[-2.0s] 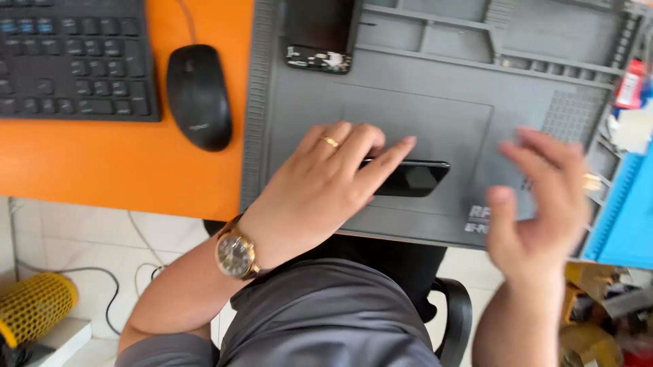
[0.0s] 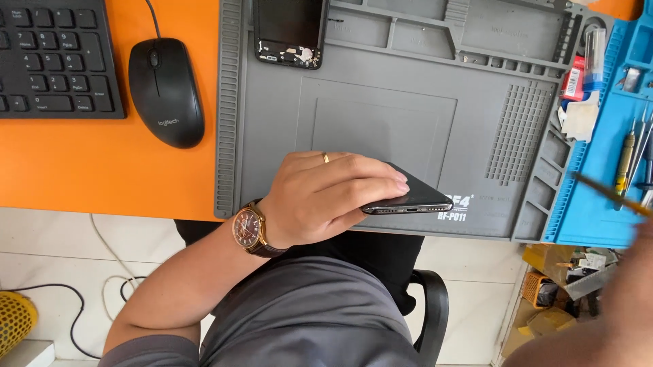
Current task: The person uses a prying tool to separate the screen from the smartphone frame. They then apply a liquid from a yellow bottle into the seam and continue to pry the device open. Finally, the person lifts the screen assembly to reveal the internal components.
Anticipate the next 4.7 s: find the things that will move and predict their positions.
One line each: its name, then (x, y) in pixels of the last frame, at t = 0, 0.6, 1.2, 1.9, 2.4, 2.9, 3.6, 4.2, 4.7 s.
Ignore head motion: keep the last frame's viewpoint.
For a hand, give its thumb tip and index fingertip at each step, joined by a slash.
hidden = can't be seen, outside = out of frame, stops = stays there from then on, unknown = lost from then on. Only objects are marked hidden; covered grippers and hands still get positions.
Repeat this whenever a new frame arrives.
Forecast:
black smartphone: (398, 194) (406, 195) (400, 197) (407, 194) (409, 195) (413, 197) stops
brass and orange screwdriver: (617, 198) (578, 260) (514, 278) (533, 239) (537, 240) (539, 240) (583, 239) (571, 243) (538, 241)
left hand: (369, 177)/(400, 187) (366, 178)/(402, 186) (375, 180)/(401, 185) (380, 183)/(401, 184) (385, 195)/(404, 184) (388, 190)/(403, 185) stops
right hand: (603, 219)/(601, 217) (598, 280)/(557, 226) (456, 268)/(469, 230) (462, 259)/(486, 195) unknown

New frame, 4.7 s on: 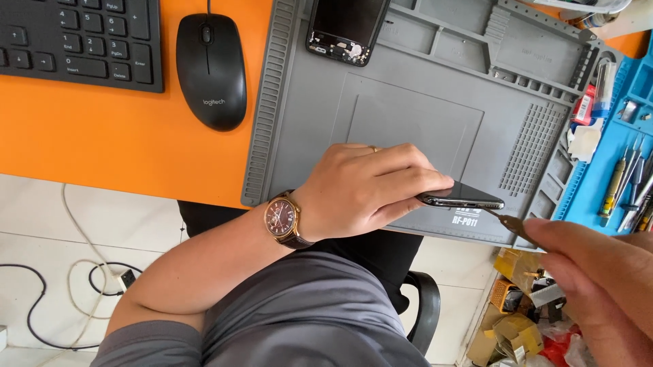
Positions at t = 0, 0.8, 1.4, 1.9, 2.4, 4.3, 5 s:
black smartphone: (454, 195) (449, 195) (451, 193) (440, 198) (425, 197) (428, 183) (429, 204)
brass and orange screwdriver: (556, 245) (549, 244) (561, 242) outside (618, 179) stops
left hand: (421, 184)/(443, 183) (418, 185)/(439, 183) (415, 182)/(441, 179) (398, 183)/(439, 187) (382, 181)/(438, 186) (423, 190)/(443, 174) (410, 190)/(437, 197)
right hand: (557, 259)/(531, 220) (538, 292)/(525, 211) (560, 280)/(554, 245) outside (590, 210)/(595, 197) (462, 190)/(465, 190) (459, 245)/(456, 240)

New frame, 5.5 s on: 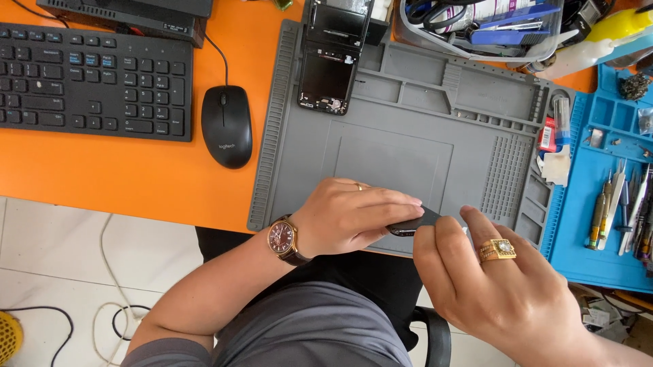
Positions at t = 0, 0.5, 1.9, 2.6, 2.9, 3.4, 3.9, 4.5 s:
black smartphone: (414, 221) (422, 223) (420, 215) (416, 215) (410, 216) (403, 212) (390, 207) (382, 196)
thin flat metal prying tool: (556, 167) (556, 167) (556, 167) (556, 167) (556, 167) (556, 167) (571, 189) (423, 179)
left hand: (392, 211)/(417, 212) (393, 209)/(419, 212) (401, 200)/(418, 208) (375, 199)/(420, 203) (392, 210)/(426, 201) (390, 226)/(396, 203) (382, 223)/(403, 181) (353, 215)/(350, 185)
right hand: (434, 237)/(438, 237) (470, 242)/(473, 243) (588, 122)/(583, 122) (560, 204)/(551, 204) (588, 210)/(571, 203) (567, 167)/(580, 166) (572, 193)/(564, 200) (424, 171)/(425, 180)

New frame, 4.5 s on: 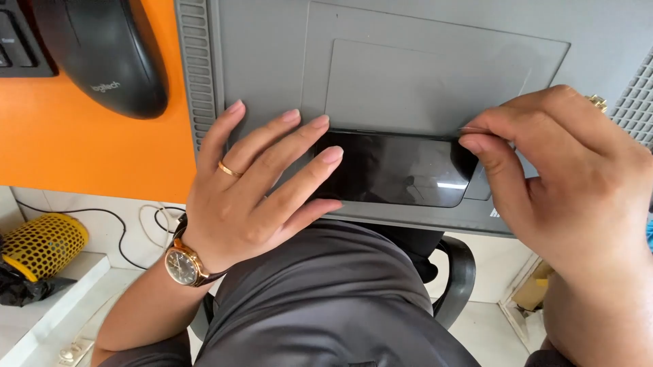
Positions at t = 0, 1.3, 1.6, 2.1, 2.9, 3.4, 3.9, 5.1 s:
black smartphone: (393, 168) (391, 167) (386, 168) (376, 176) (387, 177) (380, 214) (378, 237) (369, 217)
thin flat metal prying tool: (473, 129) (471, 146) (464, 145) (445, 133) (413, 112) (425, 214) hidden (406, 232)
left hand: (343, 197)/(336, 153) (343, 195)/(315, 150) (343, 193)/(323, 152) (346, 198)/(324, 153) (350, 210)/(328, 130) (331, 202)/(331, 202) (330, 239)/(356, 247) (353, 194)/(355, 192)
right hand: (478, 117)/(477, 133) (470, 143)/(484, 143) (464, 138)/(475, 142) (385, 137)/(412, 142) (401, 110)/(411, 103) (413, 214)/(434, 200) (409, 242)/(430, 229) (416, 236)/(426, 232)

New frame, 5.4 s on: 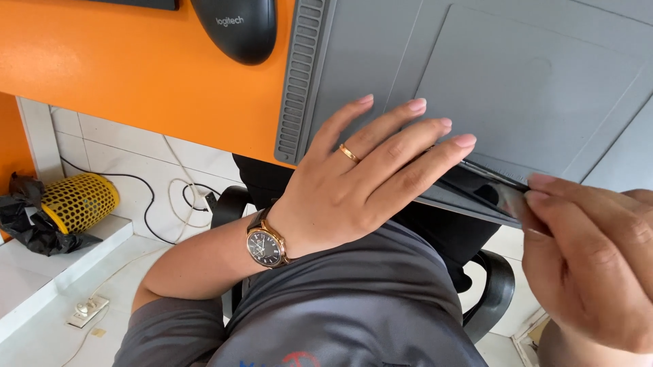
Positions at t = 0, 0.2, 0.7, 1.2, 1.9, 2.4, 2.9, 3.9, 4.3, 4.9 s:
black smartphone: (474, 183) (473, 179) (469, 179) (468, 181) (475, 185) (474, 182) (482, 182) (479, 178) (482, 176) (481, 172)
thin flat metal prying tool: (518, 205) (524, 186) (526, 187) (514, 193) (535, 196) (524, 189) (530, 183) (541, 172) (538, 179) hidden
left hand: (433, 147)/(461, 136) (425, 140)/(461, 125) (420, 137)/(459, 126) (414, 140)/(463, 136) (404, 145)/(474, 137) (403, 139)/(471, 133) (406, 138)/(476, 130) (418, 135)/(473, 122) (427, 145)/(469, 129) (430, 148)/(468, 125)
right hand: (523, 191)/(538, 200) (529, 181)/(539, 186) (529, 175)/(541, 187) (563, 176)/(530, 202) (544, 200)/(550, 188) (554, 171)/(541, 196) (570, 173)/(556, 172) (552, 168)/(554, 155) (557, 169)/(552, 163) (556, 146)/(538, 151)

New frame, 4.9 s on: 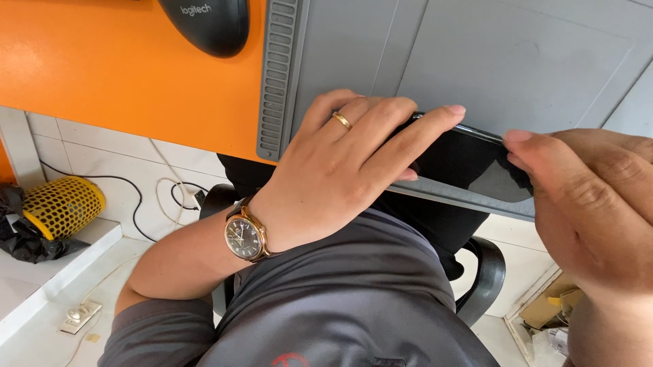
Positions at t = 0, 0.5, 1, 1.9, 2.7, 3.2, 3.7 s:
black smartphone: (464, 159) (461, 155) (466, 161) (464, 137) (460, 136) (464, 140) (459, 144)
thin flat metal prying tool: hidden hidden (531, 146) (505, 122) (493, 124) (509, 134) (510, 123)
left hand: (413, 136)/(449, 111) (416, 161)/(445, 108) (420, 158)/(444, 110) (423, 168)/(395, 97) (421, 165)/(390, 107) (422, 175)/(385, 105) (422, 177)/(382, 112)
right hand: (539, 130)/(521, 136) (528, 131)/(512, 109) (539, 142)/(535, 134) (521, 115)/(513, 112) (517, 100)/(518, 123) (510, 147)/(509, 105) (517, 116)/(526, 121)

